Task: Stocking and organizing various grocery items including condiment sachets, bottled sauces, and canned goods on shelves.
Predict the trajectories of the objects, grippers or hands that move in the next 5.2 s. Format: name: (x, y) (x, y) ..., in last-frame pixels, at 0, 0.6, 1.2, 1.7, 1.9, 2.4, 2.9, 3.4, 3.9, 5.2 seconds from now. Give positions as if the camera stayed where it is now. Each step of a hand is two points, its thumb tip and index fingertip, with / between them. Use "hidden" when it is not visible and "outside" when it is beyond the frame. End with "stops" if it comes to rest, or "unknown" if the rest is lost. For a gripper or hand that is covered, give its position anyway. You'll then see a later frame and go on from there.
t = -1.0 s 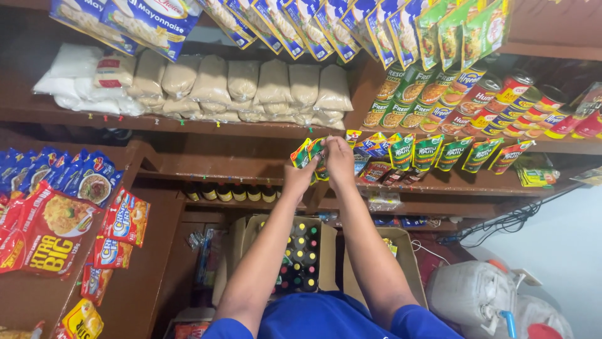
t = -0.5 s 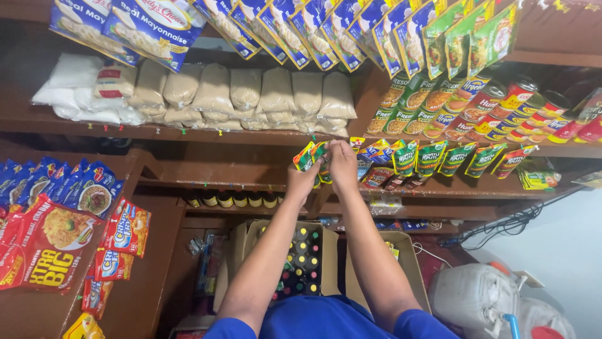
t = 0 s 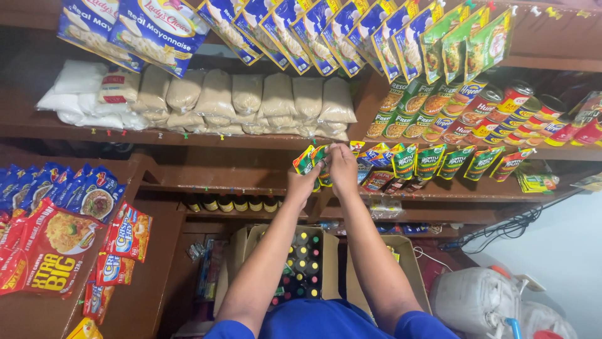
bunch of green Datu Puti sachets: (304, 163) (304, 162) (303, 160) (303, 161) (298, 167) (287, 170) (290, 176) (291, 172) (297, 157) (299, 166)
left hand: (321, 164)/(320, 158) (320, 162)/(319, 155) (316, 161)/(317, 157) (322, 162)/(319, 155) (316, 169)/(314, 162) (302, 168)/(301, 163) (305, 175)/(306, 170) (307, 172)/(307, 167) (315, 154)/(309, 152) (313, 163)/(311, 162)

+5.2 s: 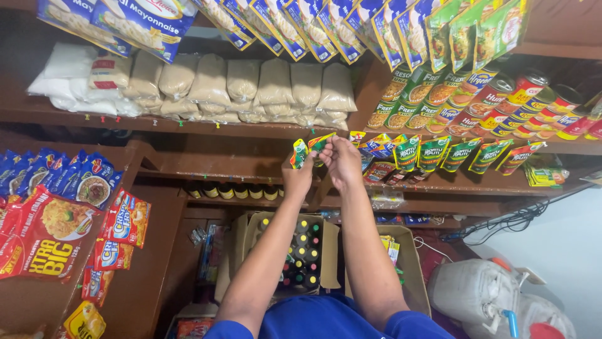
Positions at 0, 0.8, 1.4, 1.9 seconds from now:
left hand: (313, 153)/(311, 152) (316, 145)/(313, 142) (322, 141)/(317, 141) (323, 140)/(317, 139)

